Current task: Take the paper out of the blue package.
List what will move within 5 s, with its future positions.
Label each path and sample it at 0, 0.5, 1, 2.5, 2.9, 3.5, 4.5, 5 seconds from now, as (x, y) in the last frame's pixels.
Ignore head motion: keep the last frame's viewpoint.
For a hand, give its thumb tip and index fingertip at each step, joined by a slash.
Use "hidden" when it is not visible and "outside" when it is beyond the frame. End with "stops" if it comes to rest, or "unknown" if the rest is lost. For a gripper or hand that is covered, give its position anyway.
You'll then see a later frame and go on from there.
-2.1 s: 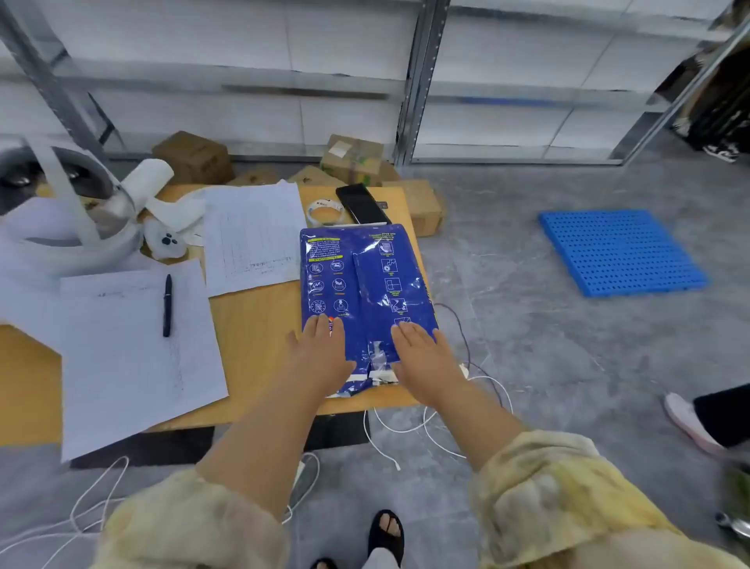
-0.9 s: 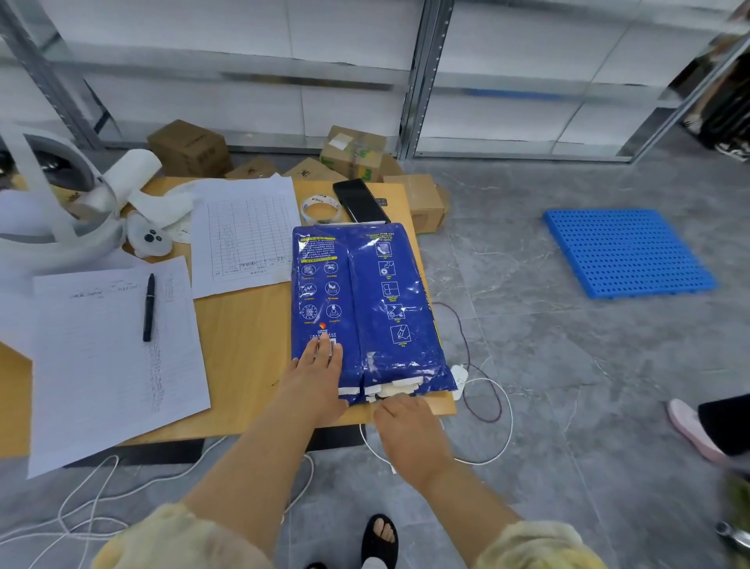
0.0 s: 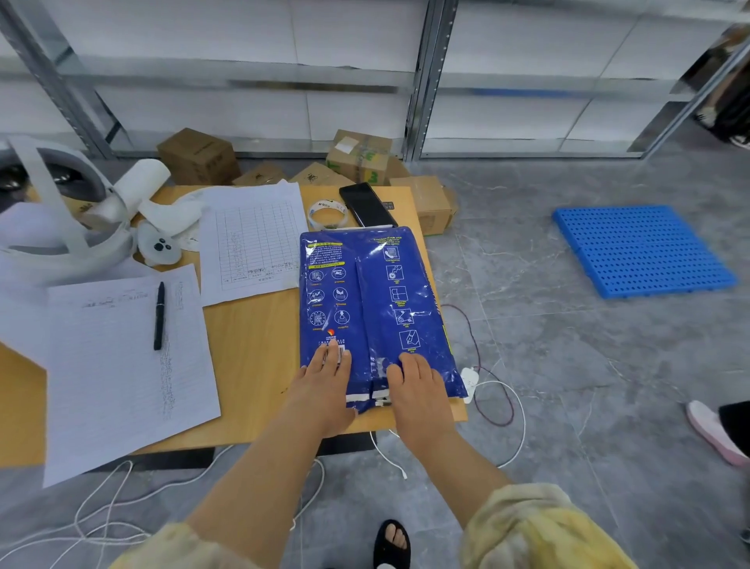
blue paper package: (371, 311) (372, 312) (370, 312) (366, 305) (367, 304) (367, 303) (383, 299) (383, 299)
stack of white paper: hidden hidden (391, 333) (391, 333) (391, 333) (379, 323) (374, 362) (408, 469)
left hand: (358, 402)/(346, 342) (358, 403)/(346, 342) (356, 406)/(346, 343) (303, 416)/(316, 365) (318, 371)/(311, 337) (317, 371)/(310, 336) (298, 383)/(304, 405) (336, 456)/(328, 452)
right hand: (401, 431)/(397, 390) (410, 421)/(408, 385) (438, 348)/(438, 354) (465, 361)/(458, 364) (453, 383)/(442, 379) (438, 345)/(433, 354) (441, 382)/(434, 363) (485, 445)/(473, 433)

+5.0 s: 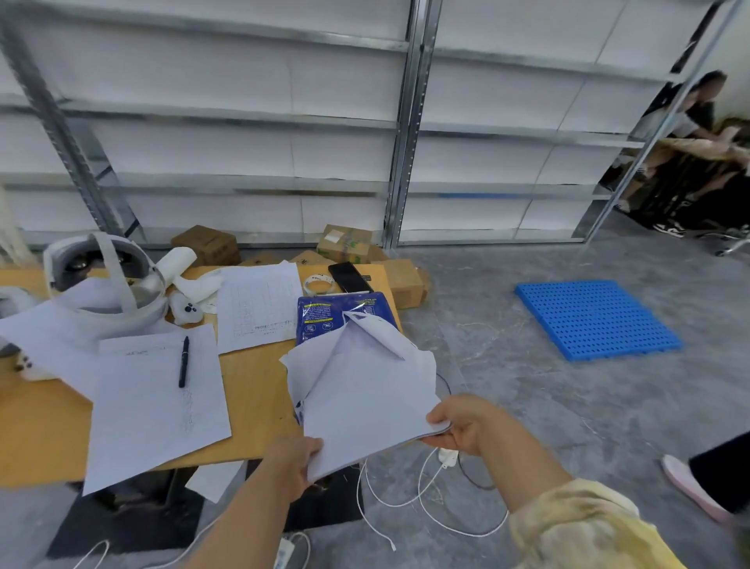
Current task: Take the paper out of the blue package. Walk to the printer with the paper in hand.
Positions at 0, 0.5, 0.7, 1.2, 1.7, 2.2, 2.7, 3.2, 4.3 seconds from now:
stack of white paper: (366, 393) (453, 532) (477, 563) (379, 559) outside outside hidden hidden hidden
left hand: (325, 448)/(318, 451) (346, 516)/(345, 509) (342, 540)/(346, 520) (240, 551)/(251, 523) outside outside unknown
right hand: (432, 428)/(423, 419) (489, 502)/(474, 483) (506, 513)/(488, 488) (444, 503)/(426, 477) (343, 512)/(323, 477) outside unknown

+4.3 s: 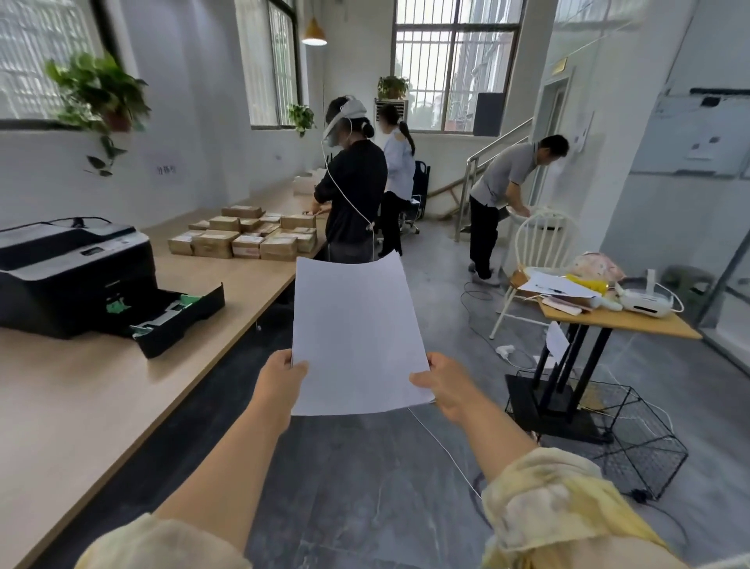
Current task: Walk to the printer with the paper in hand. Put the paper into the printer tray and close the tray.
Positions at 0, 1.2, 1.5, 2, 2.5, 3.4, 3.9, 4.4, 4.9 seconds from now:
stack of white paper: (356, 336) (327, 252) (309, 248) (261, 231) (210, 234) (165, 261) (168, 279) (178, 280) (177, 283)
left hand: (305, 360)/(306, 355) (299, 271)/(297, 270) (284, 267)/(282, 266) (237, 248)/(235, 247) (191, 251)/(188, 250) (160, 281)/(152, 282) (172, 294)/(165, 295) (183, 295)/(175, 300) (186, 303)/(180, 300)
right hand: (409, 380)/(407, 367) (365, 272)/(361, 264) (345, 264)/(341, 257) (296, 246)/(291, 239) (248, 243)/(241, 240) (204, 265)/(196, 261) (214, 285)/(208, 279) (210, 284)/(204, 279) (214, 286)/(207, 286)

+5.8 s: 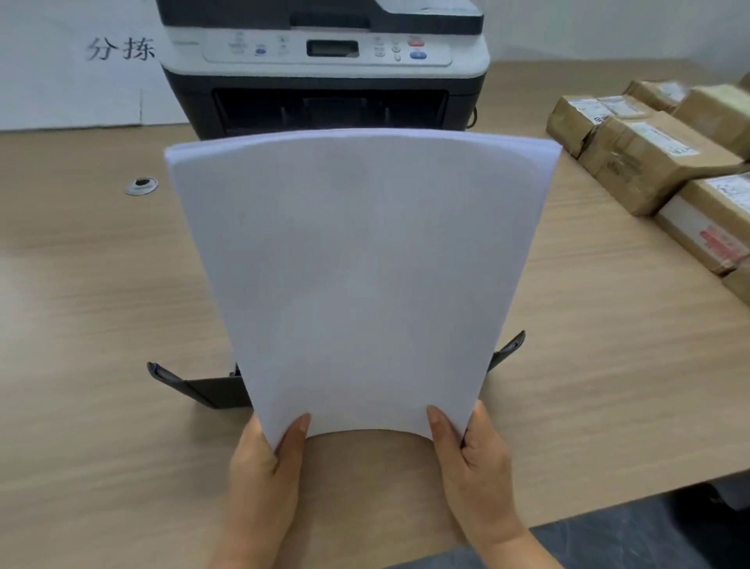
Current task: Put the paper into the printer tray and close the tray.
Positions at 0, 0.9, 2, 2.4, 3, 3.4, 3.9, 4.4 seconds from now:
stack of white paper: (363, 293) (355, 269) (350, 257) (346, 260) (342, 260) (343, 261) (344, 254) (344, 254)
left hand: (302, 418)/(293, 384) (291, 312)/(298, 305) (284, 302)/(302, 299) (283, 304)/(295, 308) (258, 298)/(267, 304) (234, 309)/(248, 315) (253, 311)/(263, 289) (254, 310)/(262, 289)
right hand: (428, 409)/(431, 392) (449, 308)/(416, 280) (440, 297)/(420, 269) (435, 296)/(407, 284) (438, 295)/(428, 294) (463, 289)/(448, 291) (450, 295)/(442, 292) (447, 296)/(441, 303)

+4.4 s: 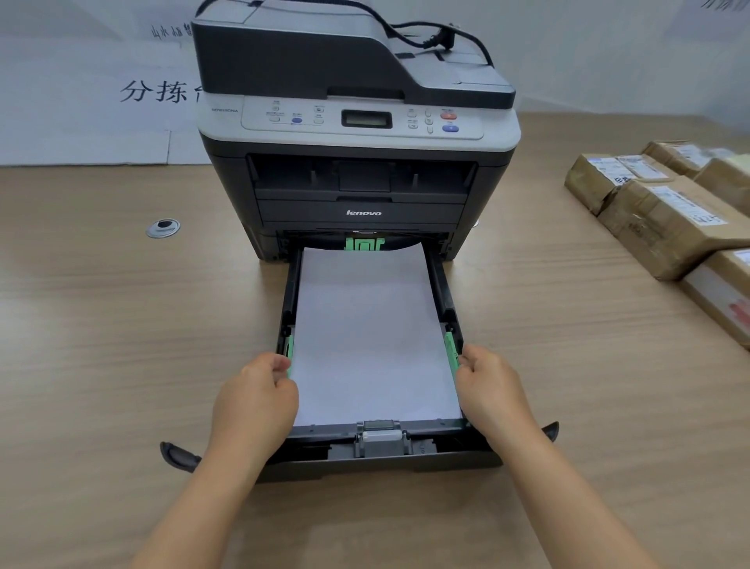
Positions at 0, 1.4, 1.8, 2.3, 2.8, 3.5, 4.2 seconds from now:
black printer paper tray: (371, 368) (370, 353) (368, 308) (365, 271) (361, 253) (361, 247) (362, 243)
left hand: (273, 379)/(281, 352) (330, 477)/(287, 417) (327, 393)/(294, 338) (329, 319)/(303, 269) (332, 275)/(306, 233) (336, 264)/(310, 221) (332, 266)/(310, 222)
right hand: (472, 370)/(466, 379) (429, 479)/(466, 418) (422, 397)/(452, 347) (411, 321)/(436, 276) (405, 281)/(429, 239) (406, 275)/(425, 228) (407, 273)/(420, 227)

